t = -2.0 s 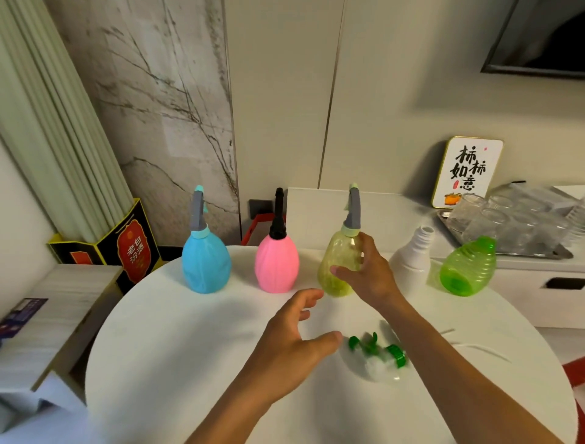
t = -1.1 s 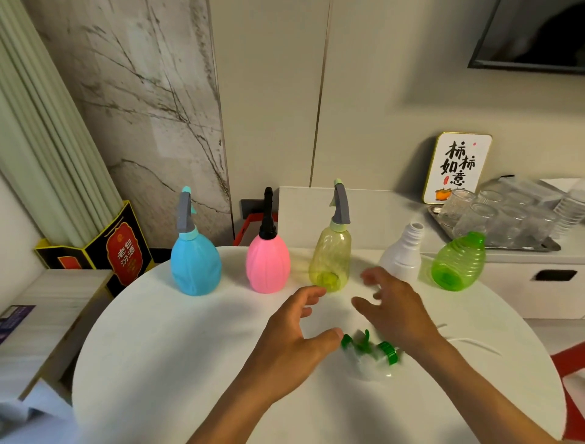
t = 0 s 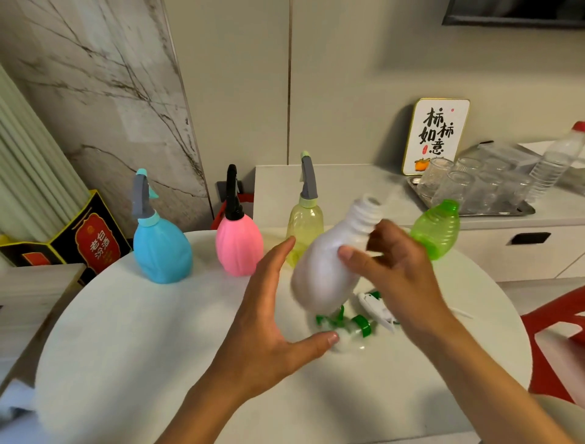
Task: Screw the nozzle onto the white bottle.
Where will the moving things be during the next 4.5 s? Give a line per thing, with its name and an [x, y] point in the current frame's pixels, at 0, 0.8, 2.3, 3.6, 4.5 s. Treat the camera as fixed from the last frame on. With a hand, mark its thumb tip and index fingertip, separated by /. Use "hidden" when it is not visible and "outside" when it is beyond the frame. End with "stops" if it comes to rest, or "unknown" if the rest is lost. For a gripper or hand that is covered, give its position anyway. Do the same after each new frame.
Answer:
white plastic bottle: [331, 264] [291, 292] [289, 304] [294, 315] [300, 310]
white spray nozzle with green trigger: [377, 309] [376, 306] [349, 241] [347, 245] [344, 236]
left hand: [335, 337]/[297, 248] [324, 337]/[293, 269] [294, 337]/[277, 279] [303, 357]/[291, 297] [312, 355]/[295, 297]
right hand: [340, 252]/[345, 236] [386, 311]/[383, 301] [339, 268]/[343, 229] [327, 275]/[331, 231] [334, 257]/[319, 251]

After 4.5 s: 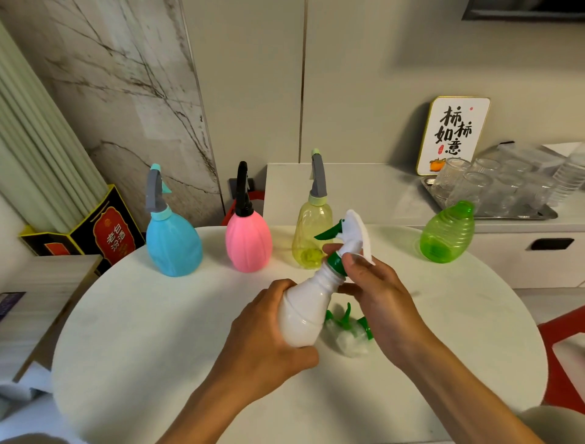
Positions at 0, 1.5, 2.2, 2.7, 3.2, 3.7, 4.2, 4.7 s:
white plastic bottle: [305, 308] [297, 291] [293, 283] [290, 290] [297, 300] [296, 302] [296, 304] [308, 318]
white spray nozzle with green trigger: [352, 235] [369, 258] [361, 241] [359, 247] [368, 275] [368, 282] [369, 285] [351, 230]
left hand: [316, 354]/[301, 295] [280, 339]/[277, 269] [280, 327]/[268, 261] [291, 327]/[274, 266] [290, 336]/[286, 272] [288, 339]/[286, 273] [291, 342]/[289, 277] [332, 344]/[314, 289]
right hand: [341, 256]/[326, 250] [341, 263]/[333, 261] [342, 259]/[325, 246] [347, 267]/[361, 238] [345, 297]/[345, 272] [341, 296]/[344, 259] [340, 288]/[343, 258] [372, 248]/[342, 246]

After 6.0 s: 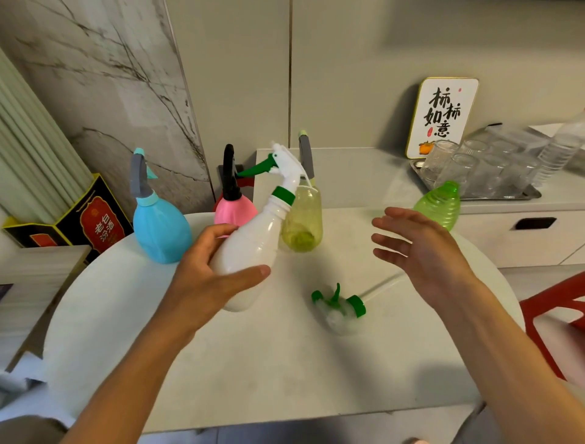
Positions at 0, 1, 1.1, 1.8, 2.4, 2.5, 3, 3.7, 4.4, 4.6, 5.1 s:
white plastic bottle: [249, 254] [295, 288] [298, 288] [305, 301] [305, 312] [305, 314] [285, 301] [281, 297] [286, 285] [293, 293] [293, 292]
white spray nozzle with green trigger: [285, 167] [351, 213] [353, 211] [351, 214] [349, 221] [367, 202] [441, 182] [363, 271] stops
clear spray nozzle with green trigger: [338, 312] [338, 312] [338, 312] [338, 312] [338, 312] [338, 312] [338, 312] [326, 307] [429, 184] [477, 179] [480, 186]
left hand: [275, 280]/[245, 228] [315, 319]/[296, 263] [314, 320]/[298, 263] [310, 307]/[307, 274] [301, 298]/[313, 282] [301, 299]/[314, 285] [290, 287]/[290, 272] [287, 289]/[286, 272] [293, 290]/[291, 260] [305, 309]/[297, 267] [303, 315]/[294, 268]
right hand: [382, 223]/[385, 209] [335, 241]/[339, 221] [336, 241]/[340, 217] [351, 249]/[339, 214] [343, 243]/[336, 227] [362, 228]/[355, 218] [419, 222]/[444, 208] [342, 320]/[339, 299] [417, 220]/[408, 204] [451, 202]/[438, 186] [452, 204]/[439, 192]

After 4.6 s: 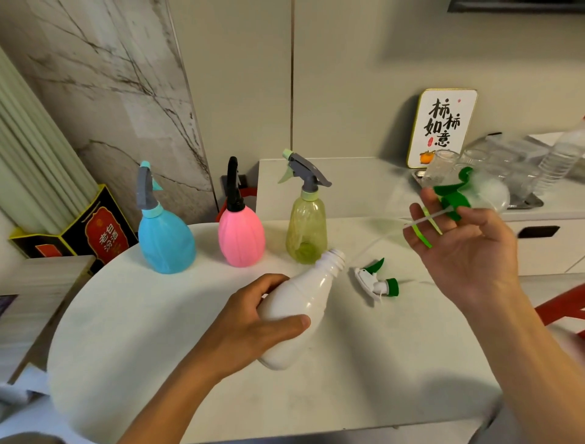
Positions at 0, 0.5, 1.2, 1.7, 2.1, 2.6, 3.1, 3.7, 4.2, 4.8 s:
white plastic bottle: [297, 305] [297, 304] [299, 303] [296, 297] [291, 306] [304, 315] [299, 299] [295, 303] [295, 310] [270, 309]
clear spray nozzle with green trigger: [477, 192] [481, 199] [450, 199] [355, 225] [353, 232] [359, 222] [357, 235] [368, 261] [377, 274] [338, 288]
left hand: [308, 321]/[300, 278] [307, 327]/[297, 279] [309, 329]/[297, 277] [308, 326]/[294, 273] [299, 323]/[294, 275] [305, 330]/[311, 286] [317, 331]/[298, 278] [304, 333]/[295, 281] [301, 341]/[298, 284] [272, 349]/[279, 282]
right hand: [453, 213]/[440, 197] [454, 215]/[440, 203] [426, 223]/[421, 217] [349, 246]/[329, 239] [348, 262]/[333, 241] [353, 256]/[326, 235] [330, 255]/[323, 256] [362, 286]/[352, 252] [360, 298]/[357, 266] [335, 300]/[333, 268]

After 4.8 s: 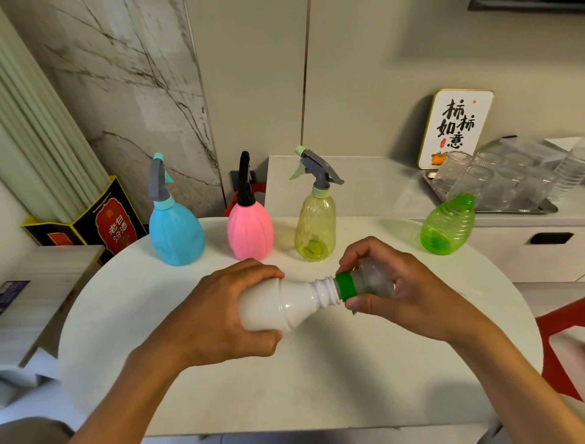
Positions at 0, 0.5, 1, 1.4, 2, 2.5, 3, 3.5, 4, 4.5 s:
yellow spray bottle with grey nozzle: [316, 225] [316, 225] [316, 225] [316, 225] [316, 225] [316, 225] [316, 225] [316, 225] [316, 225] [322, 215]
white plastic bottle: [281, 304] [283, 305] [291, 309] [303, 312] [324, 330] [336, 357] [328, 353] [333, 316] [333, 287] [378, 222]
clear spray nozzle with green trigger: [370, 281] [373, 292] [381, 307] [377, 219] [380, 211] [380, 236] [370, 226] [369, 217] [379, 195] [391, 162]
left hand: [281, 344]/[290, 278] [287, 344]/[292, 274] [291, 346]/[296, 278] [298, 315]/[317, 281] [310, 314]/[339, 303] [349, 377]/[369, 331] [341, 371]/[356, 329] [351, 355]/[339, 286] [341, 317]/[325, 257] [345, 236]/[306, 197]
right hand: [346, 298]/[345, 266] [341, 289]/[342, 259] [344, 281]/[343, 266] [382, 244]/[350, 223] [380, 247]/[355, 219] [365, 256]/[331, 235] [368, 252]/[337, 233] [356, 245]/[343, 228] [341, 272]/[342, 242] [367, 217]/[384, 201]

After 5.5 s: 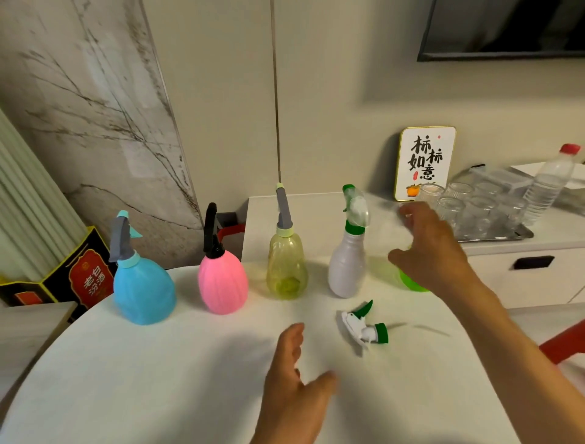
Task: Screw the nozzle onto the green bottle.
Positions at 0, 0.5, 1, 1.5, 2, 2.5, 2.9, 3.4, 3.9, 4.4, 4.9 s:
white spray nozzle with green trigger: [359, 329] [359, 329] [359, 329] [359, 329] [375, 278] [438, 250] [407, 259] [345, 286] [316, 282] [319, 297] [321, 288]
green ribbed bottle: [412, 280] [418, 267] [412, 258] [259, 365] [240, 367] [260, 365] [258, 361] [262, 366] [260, 383] [260, 408] [267, 369]
left hand: [333, 377]/[314, 323] [291, 372]/[297, 356] [291, 369]/[293, 339] [302, 395]/[280, 319] [290, 392]/[267, 318] [299, 401]/[270, 314] [291, 393]/[262, 313] [297, 402]/[272, 315] [302, 419]/[283, 332] [297, 433]/[293, 355] [311, 398]/[281, 322]
right hand: [392, 253]/[400, 211] [410, 261]/[426, 233] [411, 244]/[451, 205] [354, 331]/[340, 308] [366, 297]/[366, 292] [415, 259]/[404, 248] [384, 275]/[377, 262] [325, 314]/[316, 295] [312, 322]/[294, 300] [309, 333]/[293, 314] [313, 309]/[295, 307]

